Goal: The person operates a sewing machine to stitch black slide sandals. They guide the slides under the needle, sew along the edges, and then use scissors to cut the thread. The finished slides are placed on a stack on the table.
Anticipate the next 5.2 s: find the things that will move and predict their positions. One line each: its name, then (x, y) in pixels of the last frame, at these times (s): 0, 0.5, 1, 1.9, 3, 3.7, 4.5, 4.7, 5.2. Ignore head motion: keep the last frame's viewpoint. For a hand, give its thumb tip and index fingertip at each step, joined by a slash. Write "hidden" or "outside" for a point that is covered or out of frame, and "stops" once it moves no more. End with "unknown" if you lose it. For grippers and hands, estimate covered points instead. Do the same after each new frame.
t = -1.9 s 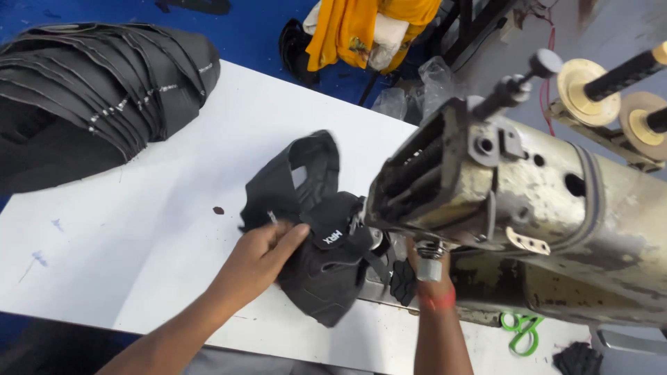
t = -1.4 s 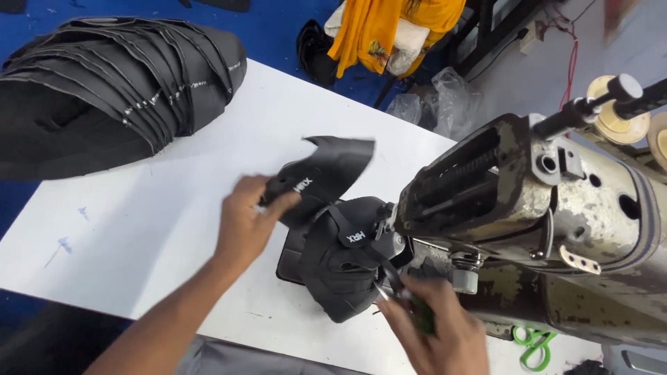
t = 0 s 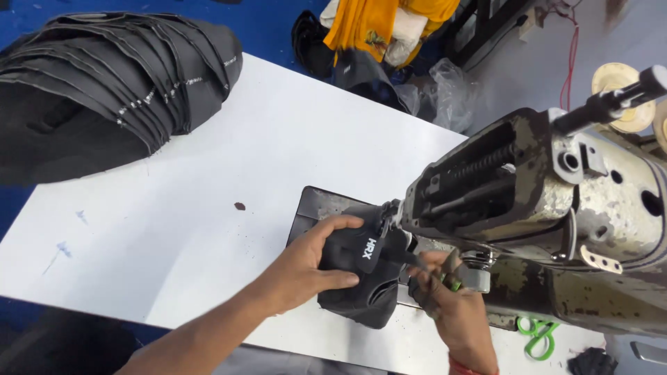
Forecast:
black HRX shoe upper: (362, 269) (360, 275) (365, 271) (368, 271) (367, 269) (366, 263) (372, 254) (372, 255) (372, 239)
small green thread snips: (448, 278) (423, 266) (431, 260) (449, 270) (446, 269) (429, 255) (432, 255) (434, 253) (432, 247)
left hand: (358, 278)/(363, 227) (369, 240)/(357, 233) (372, 256)/(367, 230) (373, 252)/(360, 231) (374, 248)/(361, 232) (368, 243)/(369, 237) (375, 239)/(375, 229) (375, 237)/(376, 227) (371, 228)/(363, 213)
right hand: (426, 273)/(421, 259) (385, 270)/(397, 264) (401, 252)/(400, 253) (418, 254)/(415, 261) (414, 254)/(415, 269) (393, 246)/(400, 246) (399, 241)/(408, 246) (400, 240)/(408, 243) (409, 253)/(401, 229)

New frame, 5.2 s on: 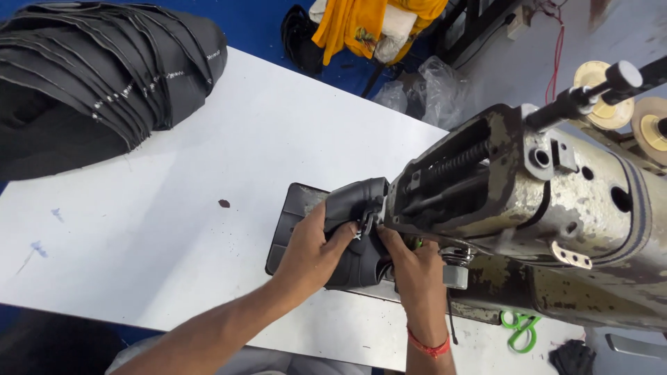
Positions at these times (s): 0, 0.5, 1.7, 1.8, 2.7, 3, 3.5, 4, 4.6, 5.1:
black HRX shoe upper: (356, 235) (353, 233) (360, 208) (359, 208) (353, 213) (343, 207) (340, 241) (343, 243) (361, 239) (355, 224)
small green thread snips: (416, 243) hidden (386, 278) (387, 278) (415, 288) (375, 294) (384, 288) (383, 293) (404, 273) (395, 277)
left hand: (355, 224)/(348, 210) (356, 247)/(353, 206) (364, 228)/(360, 183) (363, 227)/(358, 184) (339, 228)/(316, 258) (360, 263)/(373, 237) (352, 229)/(355, 199) (354, 244)/(367, 205) (363, 233)/(363, 201) (374, 206)/(377, 187)
right hand: (393, 249)/(386, 225) (359, 291)/(379, 261) (376, 275)/(385, 231) (374, 270)/(384, 230) (393, 272)/(409, 243) (375, 276)/(370, 246) (389, 267)/(377, 242) (383, 265)/(379, 246) (404, 249)/(392, 233) (405, 248)/(398, 234)

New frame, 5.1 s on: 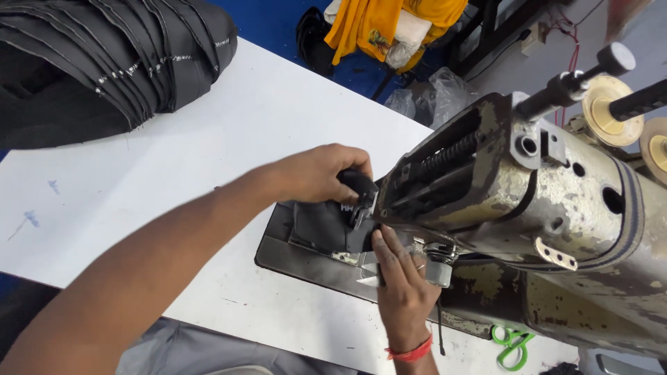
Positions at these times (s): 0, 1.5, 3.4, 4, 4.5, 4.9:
black HRX shoe upper: (333, 217) (345, 183) stops
black shoe upper: hidden hidden (39, 309) (234, 256) (332, 364) (342, 367)
black HRX logo patch: hidden hidden (405, 290) (369, 344) (390, 358) (411, 373)
small green thread snips: (372, 276) (336, 325) (448, 317) (407, 351) outside outside
left hand: (357, 201)/(363, 182) (169, 22)/outside outside (240, 329)/(240, 298) outside/(329, 342) outside/(329, 335)
right hand: (385, 247)/(379, 231) (347, 332)/(343, 296) (415, 301)/(421, 294) (381, 340)/(383, 332) outside (434, 372)/(436, 351)

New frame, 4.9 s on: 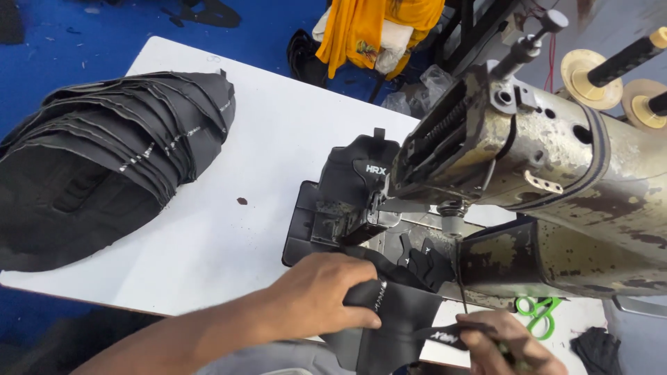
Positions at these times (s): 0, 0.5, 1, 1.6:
black HRX logo patch: (444, 336) (378, 345) (377, 345) (374, 332)
small green thread snips: (511, 355) (430, 338) (429, 333) (436, 311)
left hand: (375, 329)/(365, 294) (371, 325)/(369, 313) (383, 324)/(369, 313) (380, 310)/(373, 300)
right hand: (465, 332)/(464, 313) (384, 329)/(416, 293) (386, 325)/(417, 290) (392, 321)/(400, 285)

